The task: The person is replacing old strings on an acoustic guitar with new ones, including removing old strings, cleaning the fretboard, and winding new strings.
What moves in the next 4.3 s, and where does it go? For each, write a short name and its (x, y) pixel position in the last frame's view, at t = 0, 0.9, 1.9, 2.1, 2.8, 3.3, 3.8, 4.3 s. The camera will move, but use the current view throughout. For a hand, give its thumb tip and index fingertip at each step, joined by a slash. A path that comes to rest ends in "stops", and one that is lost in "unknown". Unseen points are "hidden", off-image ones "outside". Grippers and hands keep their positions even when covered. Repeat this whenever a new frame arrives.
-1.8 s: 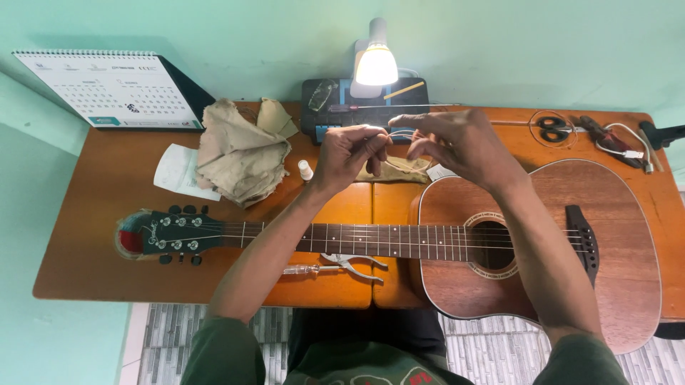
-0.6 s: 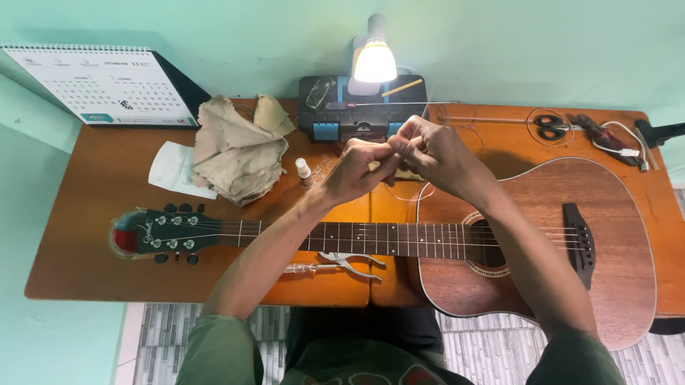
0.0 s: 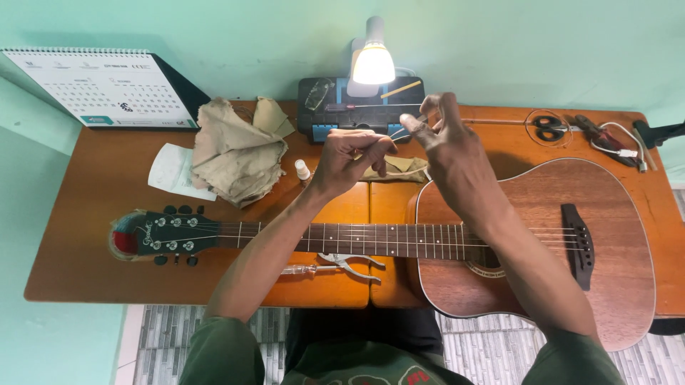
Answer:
coiled bronze guitar string: (405, 155) (402, 138) (407, 144) (407, 149) (400, 159) (401, 161) (395, 163) (398, 144)
left hand: (390, 143)/(397, 154) (387, 142)/(399, 145) (394, 142)/(407, 151) (401, 152)/(406, 162) (392, 143)/(389, 167) (389, 142)/(385, 165) (382, 135)/(386, 154) (372, 127)/(380, 126)
right hand: (435, 143)/(405, 123) (421, 149)/(402, 139) (413, 116)/(417, 147) (396, 139)/(397, 147) (418, 148)/(386, 137) (395, 150)/(389, 136) (430, 121)/(395, 109) (432, 122)/(407, 95)

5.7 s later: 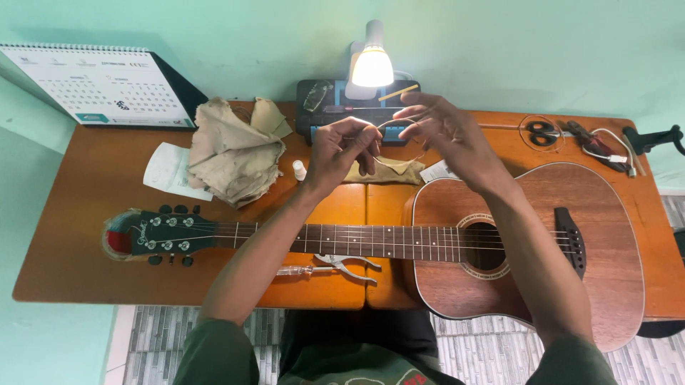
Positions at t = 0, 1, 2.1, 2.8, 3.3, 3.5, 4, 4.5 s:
coiled bronze guitar string: (399, 144) (393, 133) (373, 123) (387, 134) (384, 132) (382, 130) (375, 133) (374, 136)
silver metal pliers: (342, 264) (342, 264) (342, 264) (354, 258) (423, 335) (441, 233) (418, 143) (406, 157)
left hand: (375, 129)/(382, 138) (395, 152)/(401, 155) (386, 138)/(389, 137) (384, 140)/(393, 147) (386, 142)/(392, 148) (385, 142)/(391, 147) (377, 137)/(380, 145) (383, 148)/(388, 153)
right hand: (416, 127)/(403, 95) (403, 134)/(403, 135) (378, 280)/(362, 263) (366, 271)/(358, 262) (440, 380)/(397, 328) (436, 278)/(426, 243) (418, 166)/(416, 163) (416, 178)/(419, 178)

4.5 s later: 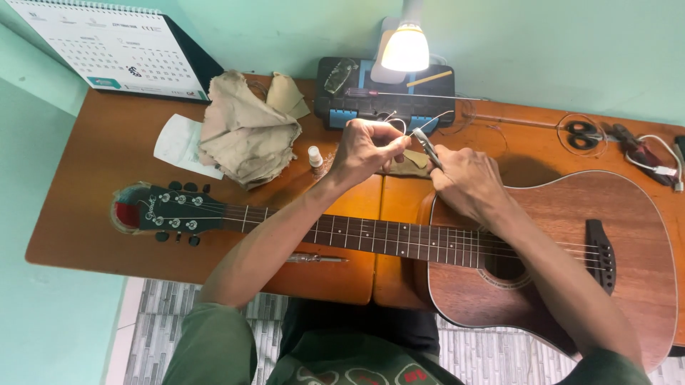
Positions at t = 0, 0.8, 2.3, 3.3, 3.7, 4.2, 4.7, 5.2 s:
coiled bronze guitar string: (398, 128) (404, 127) (411, 150) (414, 140) (416, 135) (416, 134) (415, 131) (380, 134)
silver metal pliers: (429, 151) (435, 149) (437, 161) (434, 158) (436, 158) (436, 153) (436, 153) (445, 149)
left hand: (407, 142)/(411, 147) (409, 138)/(403, 122) (408, 152)/(417, 151) (407, 154)/(412, 154) (414, 143)/(422, 139) (408, 146)/(420, 135) (408, 143)/(424, 128) (398, 150)/(414, 134)
right hand: (437, 175)/(440, 175) (438, 170)/(451, 181) (445, 183)/(460, 189) (439, 177)/(449, 193) (425, 175)/(429, 192) (430, 167)/(429, 185) (423, 168)/(425, 183) (436, 169)/(446, 188)

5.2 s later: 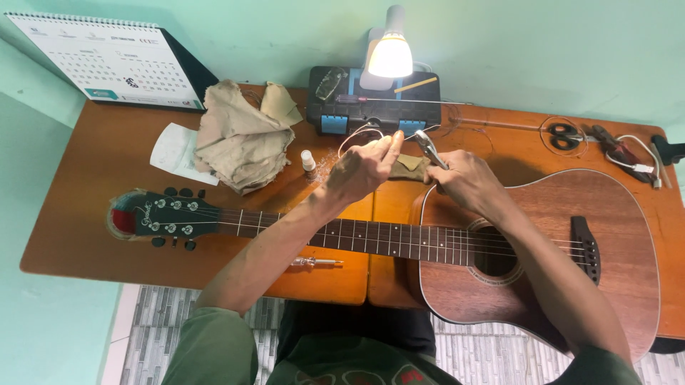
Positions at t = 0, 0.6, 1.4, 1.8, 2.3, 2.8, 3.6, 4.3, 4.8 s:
coiled bronze guitar string: (369, 139) (369, 141) (399, 135) (401, 146) (402, 146) (402, 141) (399, 138) (397, 143) (400, 135)
left hand: (388, 154)/(402, 138) (389, 154)/(403, 138) (395, 145)/(403, 152) (397, 155)/(394, 159) (397, 158)/(395, 159) (399, 153)/(399, 154) (395, 148)/(401, 142) (390, 155)/(397, 146) (394, 146)/(398, 139)
right hand: (424, 170)/(434, 189) (418, 167)/(428, 189) (423, 160)/(430, 181) (434, 175)/(446, 190) (432, 175)/(441, 190) (418, 169)/(419, 189) (410, 164)/(407, 183) (426, 164)/(439, 183) (420, 163)/(421, 181)

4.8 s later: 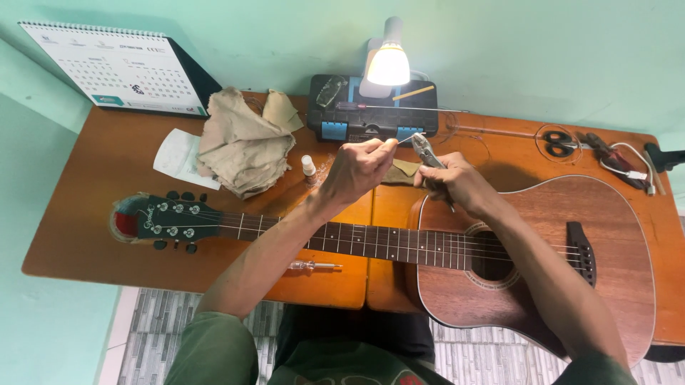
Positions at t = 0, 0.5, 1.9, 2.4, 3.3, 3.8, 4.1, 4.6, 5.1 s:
coiled bronze guitar string: (398, 142) (395, 139) (402, 137) (402, 144) (379, 174) (377, 174) (399, 144) stops
silver metal pliers: (429, 158) (428, 161) (435, 152) (444, 148) (443, 145) (441, 148) (436, 147) (443, 151) (441, 149)
right hand: (417, 169)/(418, 187) (421, 170)/(419, 189) (428, 165)/(419, 169) (435, 158)/(447, 178) (436, 156)/(447, 173) (432, 156)/(442, 178) (425, 154)/(436, 174) (431, 158)/(429, 175) (430, 157)/(431, 171)

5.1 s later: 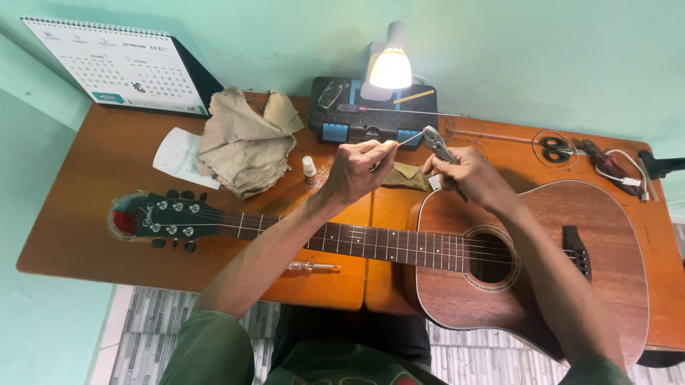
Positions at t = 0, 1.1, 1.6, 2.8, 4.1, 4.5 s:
coiled bronze guitar string: (399, 144) (378, 163) (380, 166) (399, 172) (389, 163) (390, 163)
silver metal pliers: (442, 152) (385, 163) (392, 170) stops
left hand: (394, 152)/(400, 148) (381, 121)/(393, 119) (390, 140)/(399, 141) (390, 132)/(401, 159) (388, 139)/(383, 148) (392, 140)/(398, 147)
right hand: (430, 159)/(431, 173) (394, 165)/(393, 159) (395, 167)/(380, 160) (419, 155)/(416, 162) (425, 154)/(422, 155) (406, 176)/(402, 167)

